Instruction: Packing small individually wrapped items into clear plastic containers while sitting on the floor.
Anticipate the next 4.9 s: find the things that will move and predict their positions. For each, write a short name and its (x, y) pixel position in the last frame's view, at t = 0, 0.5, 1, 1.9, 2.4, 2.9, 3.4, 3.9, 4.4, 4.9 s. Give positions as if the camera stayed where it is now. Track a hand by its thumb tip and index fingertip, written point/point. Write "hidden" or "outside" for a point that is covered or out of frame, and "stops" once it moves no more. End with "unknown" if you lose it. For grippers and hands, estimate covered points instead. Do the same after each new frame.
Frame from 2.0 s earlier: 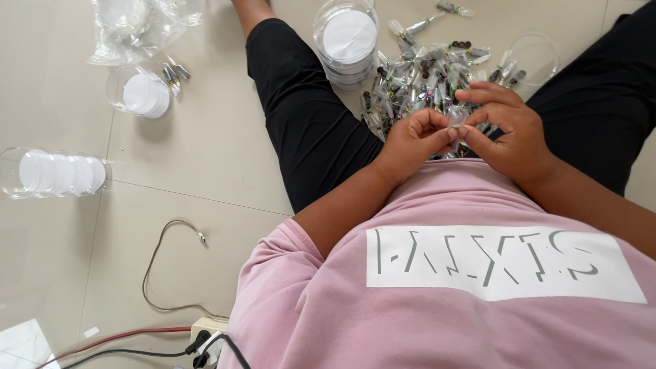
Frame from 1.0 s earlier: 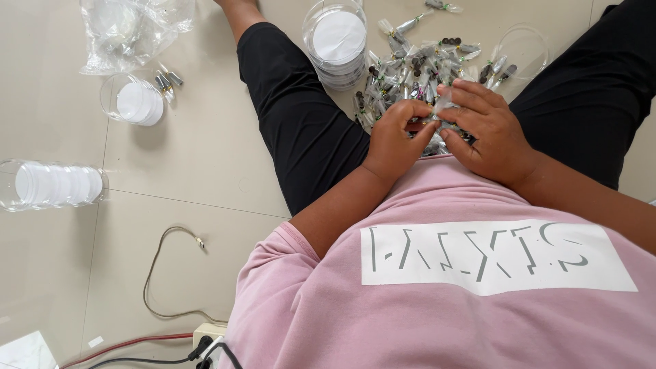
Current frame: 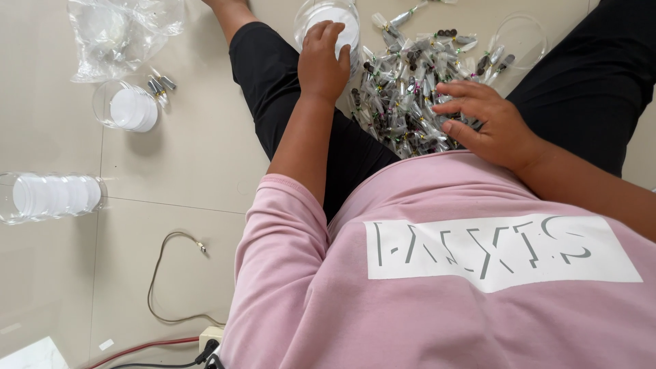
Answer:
clear packet of dark round pieces with green tie: (333, 49) (324, 25) stops
clear packet of dark round pieces with green tie: hidden hidden hidden (443, 116) (447, 104) (452, 102) (441, 107) (441, 120) (444, 109) (444, 113)
left hand: (344, 49)/(342, 26) (388, 127)/(390, 107) (380, 119)/(380, 115) (441, 109)/(443, 78) (435, 114)/(446, 99) (445, 118)/(447, 103) (442, 120)/(431, 114) (446, 123)/(436, 121) (443, 124)/(433, 116) (434, 120)/(438, 108)
right hand: (449, 130)/(437, 114) (461, 121)/(451, 109) (456, 121)/(450, 110) (453, 129)/(447, 127) (458, 118)/(474, 136) (455, 113)/(446, 74) (455, 113)/(454, 106) (446, 122)/(461, 105) (452, 112)/(454, 105) (452, 114)/(454, 114)

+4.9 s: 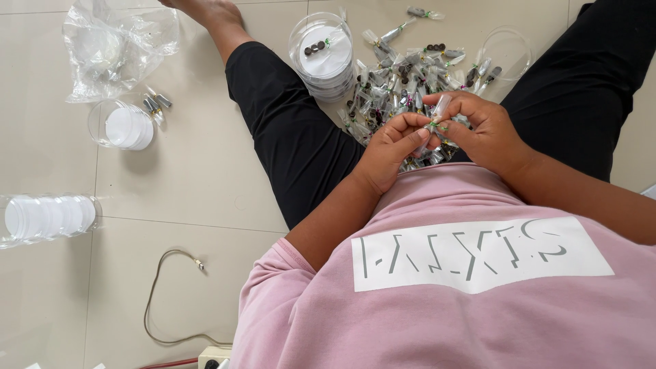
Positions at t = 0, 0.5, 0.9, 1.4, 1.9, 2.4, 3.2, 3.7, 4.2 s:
clear packet of dark round pieces with green tie: (433, 127) (431, 122) (434, 122) (426, 131) (429, 128) (434, 128) (428, 131) (422, 135) (419, 138)
left hand: (423, 133)/(426, 122) (429, 129)/(426, 123) (425, 131)/(427, 121) (428, 129)/(429, 130) (427, 130)/(428, 132) (431, 140)/(429, 126) (426, 137)/(427, 137) (418, 143)/(416, 134) (417, 144)/(417, 132)
right hand: (439, 127)/(441, 127) (441, 124)/(440, 122) (439, 125)/(441, 125) (432, 132)/(436, 130) (430, 135)/(438, 133) (435, 129)/(442, 132) (437, 136)/(442, 141) (427, 149)/(425, 130) (427, 139)/(425, 137)

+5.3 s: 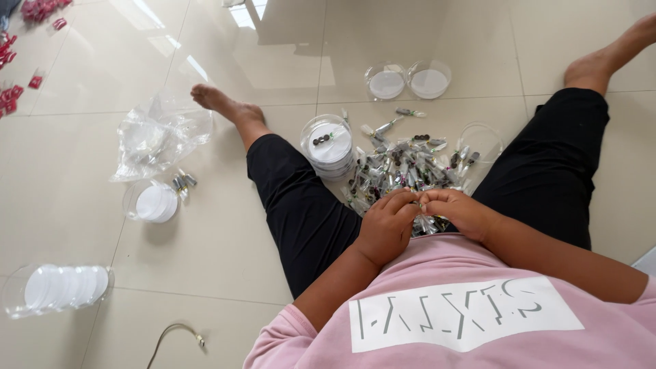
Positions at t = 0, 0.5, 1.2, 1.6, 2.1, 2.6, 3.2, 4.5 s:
left hand: (418, 210)/(421, 208) (406, 210)/(406, 201) (416, 209)/(415, 202) (418, 213)/(417, 211) (414, 210)/(415, 207) (407, 204)/(404, 198) (413, 208)/(411, 200) (416, 213)/(412, 207)
right hand: (424, 211)/(425, 213) (423, 209)/(416, 202) (424, 209)/(426, 212) (426, 210)/(427, 215) (424, 199)/(418, 201) (424, 207)/(418, 184) (421, 206)/(420, 204) (419, 211)/(417, 210)

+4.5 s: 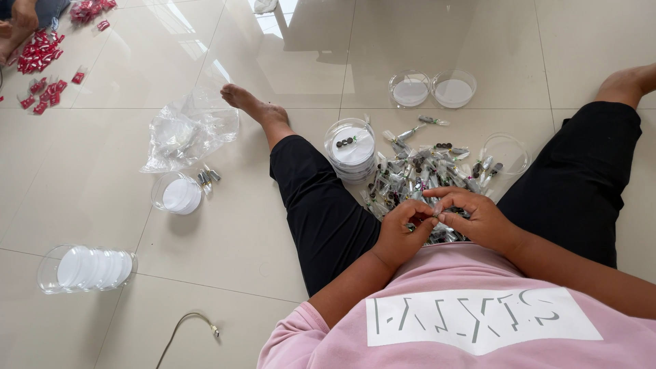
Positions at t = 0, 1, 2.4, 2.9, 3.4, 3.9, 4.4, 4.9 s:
clear packet of dark round pieces with green tie: (434, 212) (430, 209) (440, 212) (420, 194) (352, 123) (348, 124) (353, 121) (354, 139)
left hand: (435, 219)/(432, 213) (427, 212)/(426, 210) (437, 220)/(435, 215) (415, 198)/(416, 195) (351, 127)/(350, 113) (346, 125)/(329, 96) (349, 134)/(359, 122) (352, 128)/(348, 116)
right hand: (439, 217)/(437, 216) (436, 218)/(436, 216) (442, 216)/(448, 221) (442, 204)/(440, 198) (447, 209)/(441, 206) (445, 213)/(440, 209) (444, 214)/(439, 212) (448, 206)/(445, 205)

